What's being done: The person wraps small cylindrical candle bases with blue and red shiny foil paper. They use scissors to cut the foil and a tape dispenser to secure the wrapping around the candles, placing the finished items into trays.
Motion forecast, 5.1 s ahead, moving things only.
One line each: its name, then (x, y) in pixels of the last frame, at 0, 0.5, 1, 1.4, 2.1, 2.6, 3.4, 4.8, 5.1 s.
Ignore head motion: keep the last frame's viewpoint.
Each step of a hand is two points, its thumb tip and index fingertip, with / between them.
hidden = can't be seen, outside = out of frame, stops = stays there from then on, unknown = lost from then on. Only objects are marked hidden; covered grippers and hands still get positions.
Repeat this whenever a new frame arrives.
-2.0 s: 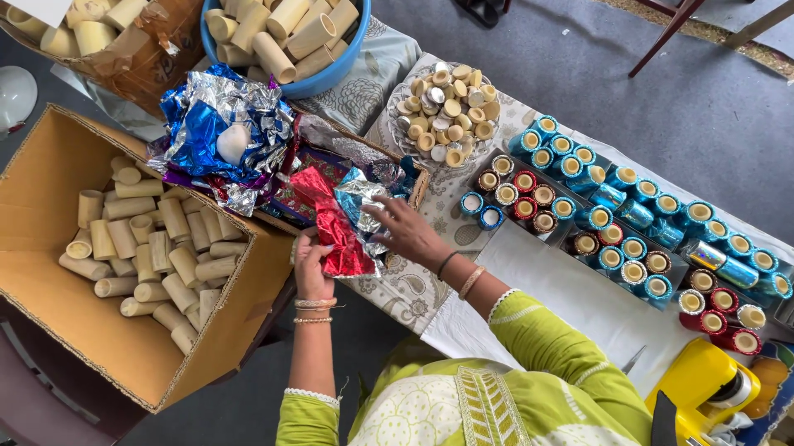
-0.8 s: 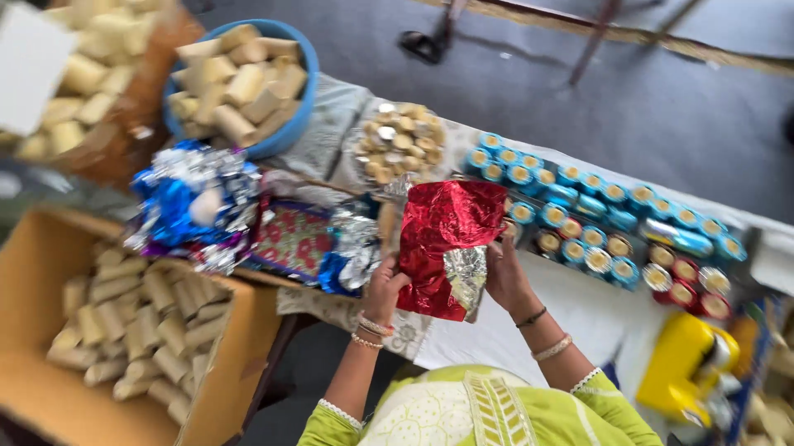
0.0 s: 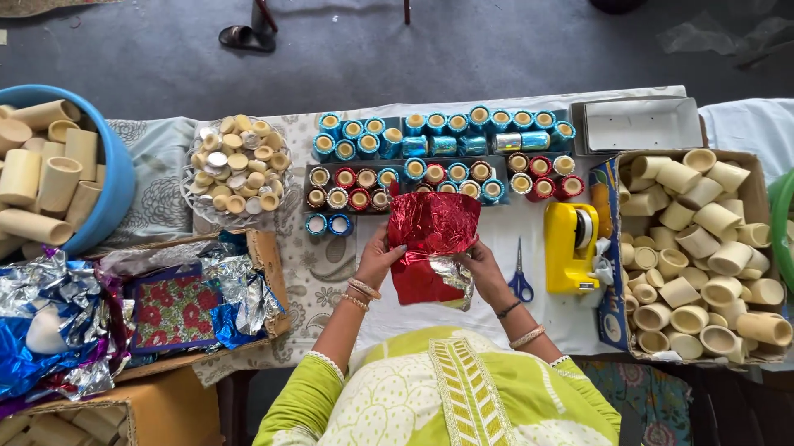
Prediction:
red foil sheet: (433, 245) (435, 264) (444, 262) (432, 255) (437, 236) (439, 244) (441, 243) (444, 235) (444, 235)
blue-handled scissors: (520, 276) (520, 276) (520, 276) (520, 276) (520, 276) (520, 276) (520, 276) (473, 314) (463, 298)
left hand: (406, 246)/(404, 223) (416, 246)/(425, 220) (393, 246)/(392, 231) (394, 229)/(398, 227) (390, 266)/(404, 260) (404, 269)/(407, 263) (420, 274)/(430, 266) (441, 273)/(450, 248) (441, 273)/(449, 248)
right hand: (455, 252)/(452, 241) (465, 227)/(480, 198) (473, 235)/(482, 232) (466, 237)/(470, 232) (489, 263)/(482, 258) (487, 269)/(488, 262) (508, 286)/(511, 276) (465, 328)/(464, 325) (454, 310)/(452, 308)

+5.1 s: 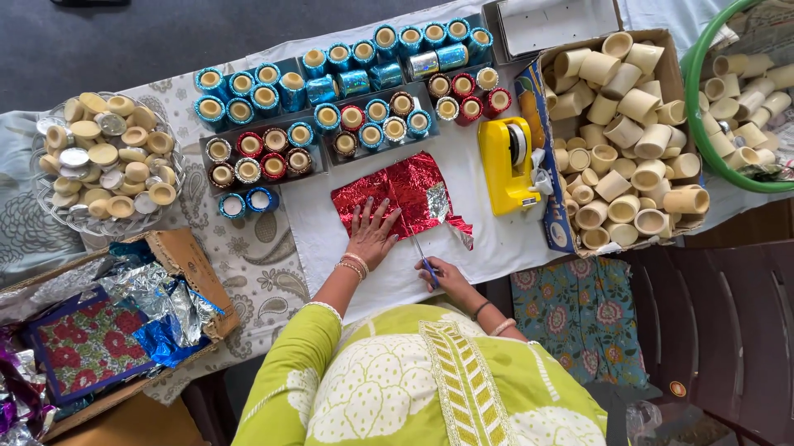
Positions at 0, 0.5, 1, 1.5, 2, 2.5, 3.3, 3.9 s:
blue-handled scissors: (426, 263) (413, 259) (409, 251) (408, 244) (407, 239) (405, 234) (400, 221) (396, 213)
right hand: (418, 273)/(415, 271) (414, 271)/(413, 266) (412, 266)/(413, 262) (411, 259)/(414, 258) (409, 252)/(413, 251) (406, 247)/(412, 247) (400, 237)/(416, 236) (398, 232)/(418, 230)

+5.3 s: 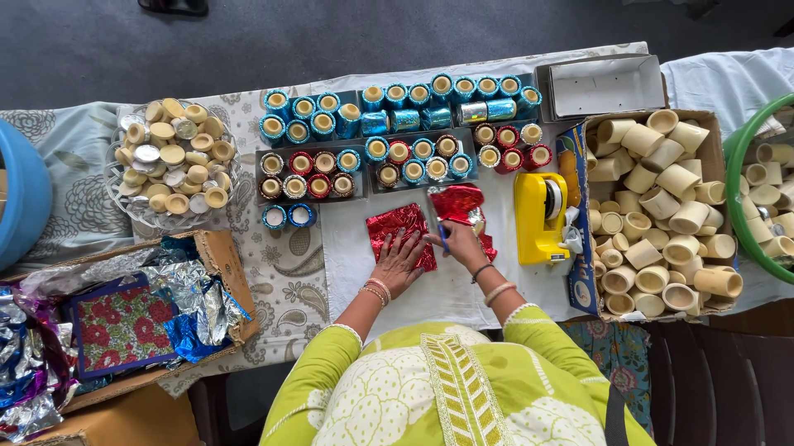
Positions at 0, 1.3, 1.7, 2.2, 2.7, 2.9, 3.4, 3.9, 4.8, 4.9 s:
red foil sheet: (399, 235) (418, 251) (411, 248) (414, 247) (434, 256) (426, 253) (417, 234) (411, 245) (419, 251) (419, 254)
blue-handled scissors: (440, 229) hidden (510, 256) (510, 256) (510, 256) (510, 256) (497, 253) (520, 288) (515, 303) (512, 302)
red and silver foil offcut: (459, 207) (535, 233) (535, 233) (525, 231) (517, 229) stops
left hand: (423, 269)/(424, 238) (390, 244)/(396, 243) (377, 235)/(380, 233) (383, 238)/(387, 235) (423, 241)/(421, 223) (415, 243)/(414, 235) (407, 237)/(408, 228) (393, 238)/(394, 212) (407, 246)/(414, 216) (409, 247)/(417, 215)
right hand: (426, 238)/(440, 239) (459, 233)/(433, 231) (441, 249)/(433, 230) (495, 239)/(498, 231) (443, 240)/(446, 238) (447, 242)/(446, 241) (484, 267)/(487, 245) (502, 291)/(481, 266) (508, 307)/(481, 286) (507, 306)/(481, 286)

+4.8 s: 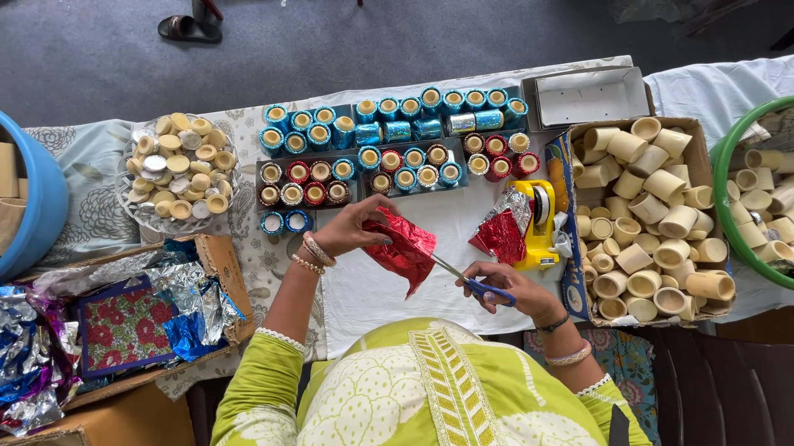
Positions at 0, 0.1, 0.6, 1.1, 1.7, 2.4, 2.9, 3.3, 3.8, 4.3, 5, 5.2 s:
red foil sheet: (401, 248) (401, 250) (405, 239) (418, 234) (422, 233) (431, 227) (428, 224) (429, 222) (427, 221) (433, 225) (402, 219) (403, 220)
blue-handled scissors: (464, 279) (463, 279) (461, 281) (458, 280) (454, 277) (455, 272) (454, 271) (453, 268) (453, 267) (453, 266) (484, 251) (462, 261)
left hand: (390, 243)/(396, 214) (391, 243)/(399, 213) (395, 245)/(408, 209) (405, 247)/(418, 208) (408, 248)/(424, 207) (413, 249)/(425, 197) (416, 249)/(430, 196) (422, 252)/(432, 195) (424, 252)/(437, 195) (430, 259)/(439, 191) (406, 240)/(410, 207) (395, 227)/(394, 213)
right hand: (485, 301)/(462, 282) (485, 300)/(462, 282) (485, 306)/(461, 286) (482, 307)/(460, 283) (480, 306)/(456, 283) (477, 302)/(458, 276) (473, 300)/(458, 275) (472, 296)/(454, 271) (468, 298)/(455, 274) (467, 300)/(454, 273) (460, 264)/(476, 237) (448, 272)/(463, 248)

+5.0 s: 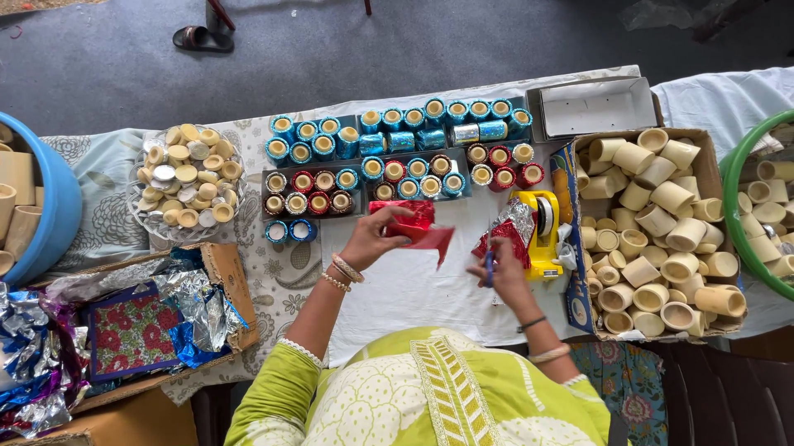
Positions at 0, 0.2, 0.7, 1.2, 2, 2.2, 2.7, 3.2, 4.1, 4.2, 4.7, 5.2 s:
red foil sheet: (407, 224) (408, 225) (404, 219) (421, 231) (407, 245) (401, 238) (401, 238) (402, 234) (415, 231) stops
blue and silver foil piece: (201, 315) (201, 315) (201, 315) (201, 315) (201, 315) (201, 315) (201, 315) (201, 315) (201, 315) (201, 315) (201, 315) (215, 288)
blue-handled scissors: (489, 258) (466, 267) (457, 266) (457, 266) (457, 266) (457, 266) (453, 256) (414, 254) (430, 244) stops
small red foil strip: hidden hidden hidden (487, 242) (467, 244) (461, 280) (437, 273) stops
left hand: (411, 245)/(415, 212) (400, 232)/(399, 219) (419, 242)/(413, 234) (411, 257)/(411, 248) (391, 270)/(399, 266) (400, 272)/(398, 269) (399, 275)/(402, 247) (400, 274)/(403, 254) (333, 302)/(327, 296) (342, 314)/(325, 302) (224, 349)/(219, 345) (233, 340)/(241, 333)
right hand: (464, 270)/(481, 244) (452, 278)/(468, 254) (431, 233)/(438, 210) (493, 230)/(488, 227) (487, 238)/(482, 234) (475, 255)/(473, 255) (453, 264)/(460, 253) (414, 244)/(416, 231) (344, 288)/(340, 280) (342, 290)/(341, 284) (336, 291)/(329, 279) (398, 273)/(395, 263)

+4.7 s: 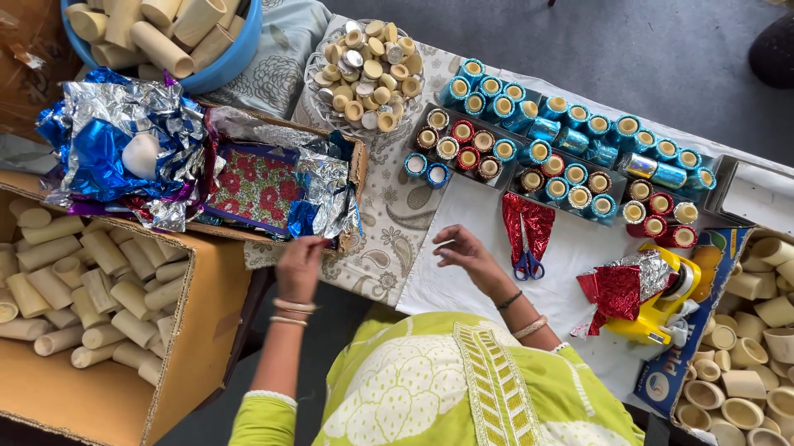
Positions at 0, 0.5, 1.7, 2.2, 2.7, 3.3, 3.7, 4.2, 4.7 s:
blue and silver foil piece: (323, 198) (326, 190) (347, 202) stops
blue-handled scissors: (526, 253) (526, 253) (526, 253) (526, 253) (526, 253) (530, 269) (533, 280) (548, 289) (557, 301)
red and silver foil offcut: (627, 284) (627, 284) (620, 295) (625, 300) (564, 303) (528, 260) (479, 245) (477, 229) (481, 229)
small red foil strip: (588, 286) (588, 286) (588, 286) (606, 314) (623, 340) (598, 236) (559, 236) stops
left hand: (318, 247)/(317, 241) (315, 243)/(321, 241) (449, 255)/(448, 249) (507, 288)/(514, 278) (527, 301)/(535, 275) (490, 254)/(499, 232) (459, 239)/(468, 233) (469, 265)/(482, 240) (469, 263)/(481, 245)
right hand: (443, 253)/(441, 239) (496, 269)/(495, 258) (606, 314)/(632, 298) (577, 308)/(578, 302) (573, 283)/(568, 278) (589, 242)/(604, 234) (539, 287)/(545, 279) (548, 300)/(560, 277) (542, 309)/(564, 293)

